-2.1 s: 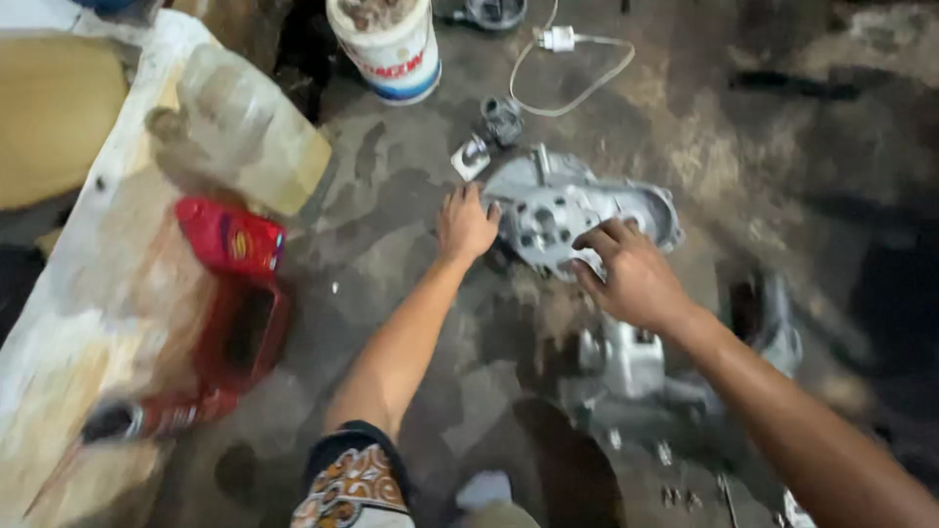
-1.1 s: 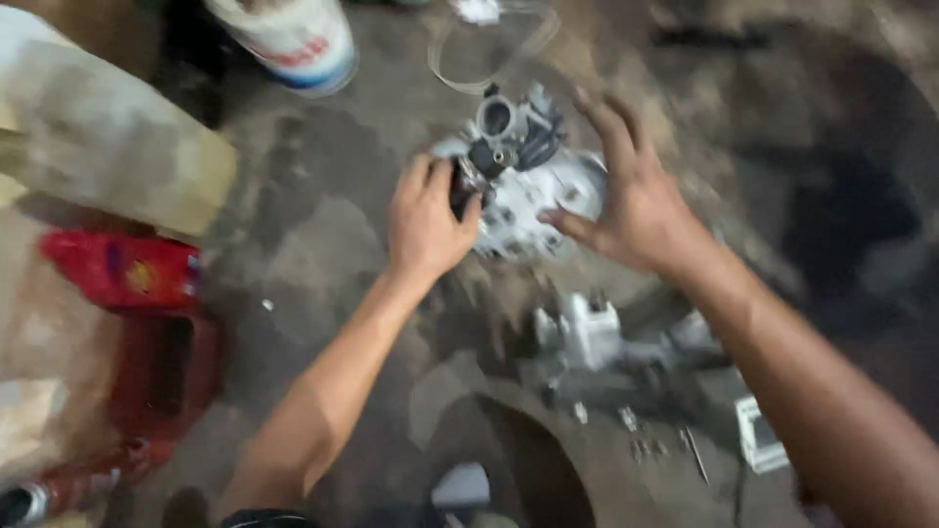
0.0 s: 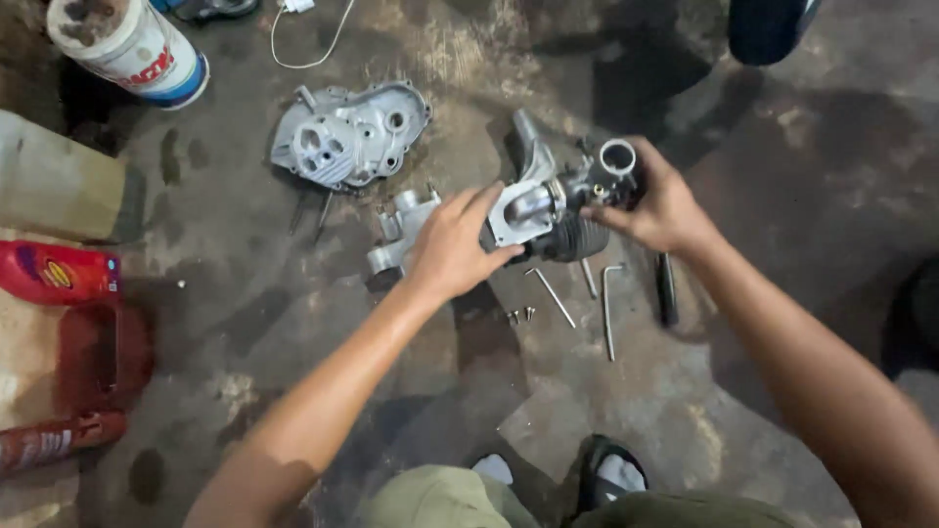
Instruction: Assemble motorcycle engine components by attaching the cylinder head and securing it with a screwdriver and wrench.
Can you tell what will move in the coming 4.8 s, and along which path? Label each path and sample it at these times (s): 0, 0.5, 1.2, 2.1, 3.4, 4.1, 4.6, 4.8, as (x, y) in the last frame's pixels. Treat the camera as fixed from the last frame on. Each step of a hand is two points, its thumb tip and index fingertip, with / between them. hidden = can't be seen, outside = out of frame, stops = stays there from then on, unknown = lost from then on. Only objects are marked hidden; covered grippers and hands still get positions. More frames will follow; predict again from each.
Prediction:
carburetor with curved intake manifold: (569, 191) (553, 183) (549, 182) (549, 184) (514, 145) (500, 127) (492, 130) (489, 130)
engine crankcase with finned cylinder: (491, 242) (491, 242) (491, 242) (491, 242) (484, 221) (493, 232) stops
left hand: (517, 254)/(501, 184) (507, 244)/(487, 190) (494, 235)/(481, 187) (497, 235)/(484, 190) (474, 202)/(457, 162) (448, 188)/(436, 162) (443, 184)/(439, 162) (440, 180)/(434, 159)
right hand: (583, 220)/(602, 154) (563, 207)/(575, 155) (553, 209)/(566, 158) (612, 173)/(614, 148) (574, 174)/(556, 189) (551, 154)/(568, 191) (542, 164)/(566, 194) (547, 166)/(576, 191)

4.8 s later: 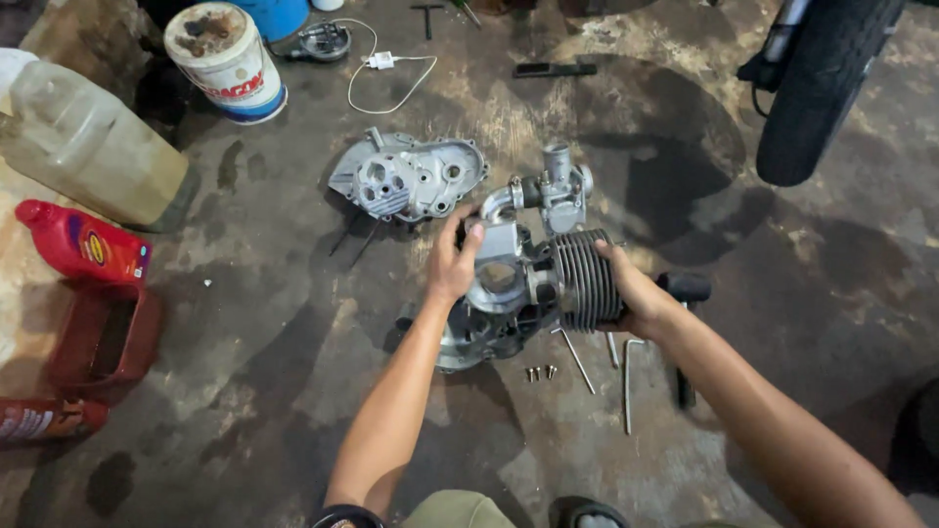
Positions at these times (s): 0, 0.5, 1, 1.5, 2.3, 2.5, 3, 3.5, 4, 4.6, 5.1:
right hand: (593, 233)/(602, 263) (593, 248)/(614, 259) (558, 212)/(577, 178) (572, 204)/(575, 180) (581, 187)/(573, 173) (584, 184)/(576, 171) (581, 181)/(575, 171) (584, 176)/(572, 171) (581, 174)/(567, 175) stops

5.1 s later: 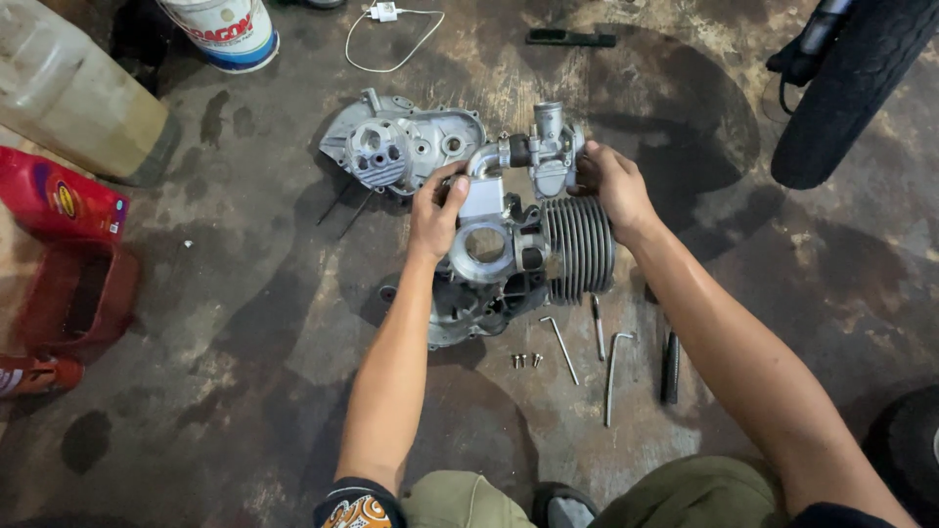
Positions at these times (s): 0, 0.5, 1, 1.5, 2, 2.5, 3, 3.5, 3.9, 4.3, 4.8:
right hand: (589, 142)/(575, 149) (577, 148)/(578, 144) (556, 173)/(571, 149) (557, 171)/(573, 151) (558, 177)/(573, 156) (562, 172)/(577, 150) stops

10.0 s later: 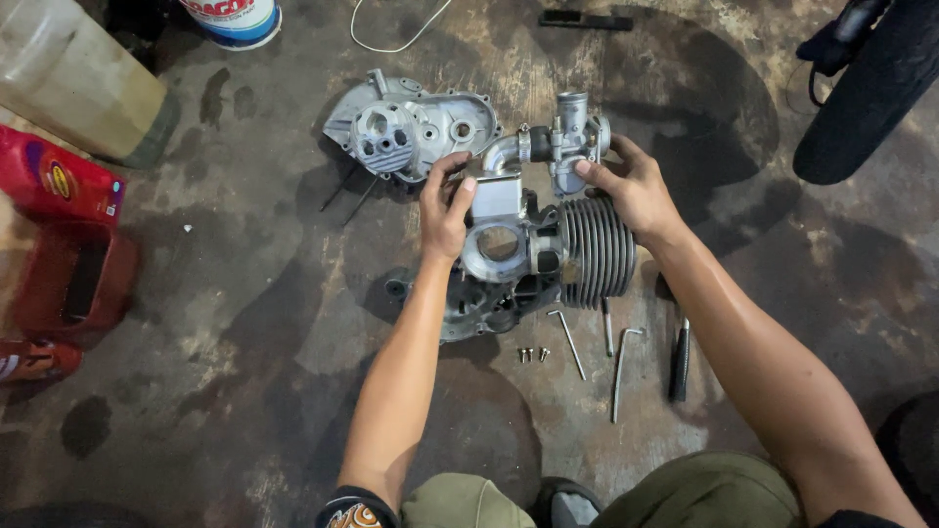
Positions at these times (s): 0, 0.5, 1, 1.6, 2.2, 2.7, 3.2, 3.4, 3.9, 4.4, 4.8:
carburetor with curved intake manifold: (547, 145) (549, 146) (548, 150) (549, 148) (552, 150) (553, 151) (555, 162) (560, 169) (568, 181) (574, 189) (578, 191)
engine crankcase with finned cylinder: (518, 260) (520, 259) (519, 261) (519, 260) (521, 259) (522, 260) (520, 261) (522, 259) (529, 258) (535, 257) (539, 261)
left hand: (476, 182)/(471, 159) (474, 182)/(473, 157) (475, 183)/(473, 159) (479, 184)/(472, 161) (483, 183)/(472, 160) (483, 184)/(471, 161) (484, 195)/(478, 168) (494, 200)/(484, 174) (502, 213)/(494, 183) (514, 219)/(506, 185) (514, 217)/(510, 186)
right hand: (584, 166)/(596, 141) (582, 169)/(597, 142) (580, 173)/(594, 146) (582, 173)/(596, 144) (583, 174)/(597, 145) (582, 176)/(597, 148) (584, 190)/(601, 153) (588, 199)/(603, 160) (590, 212)/(609, 166) (595, 220)/(615, 175) (627, 209)/(613, 179)

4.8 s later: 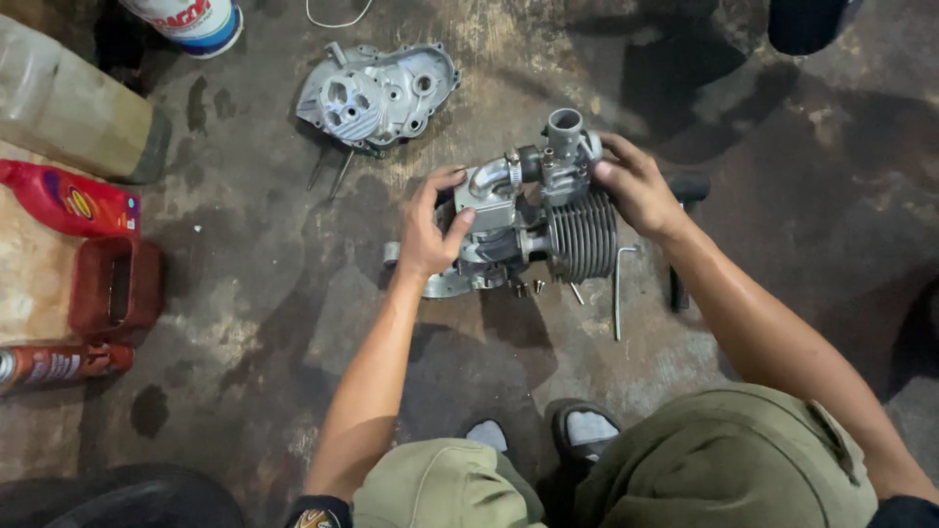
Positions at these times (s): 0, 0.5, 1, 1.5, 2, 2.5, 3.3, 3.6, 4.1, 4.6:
right hand: (596, 172)/(581, 139) (610, 149)/(591, 133) (655, 138)/(637, 128) (598, 176)/(588, 138) (591, 182)/(590, 140) (575, 188)/(583, 137) (569, 191)/(588, 137) (573, 188)/(589, 138) (578, 194)/(603, 145) (539, 324)/(545, 319)

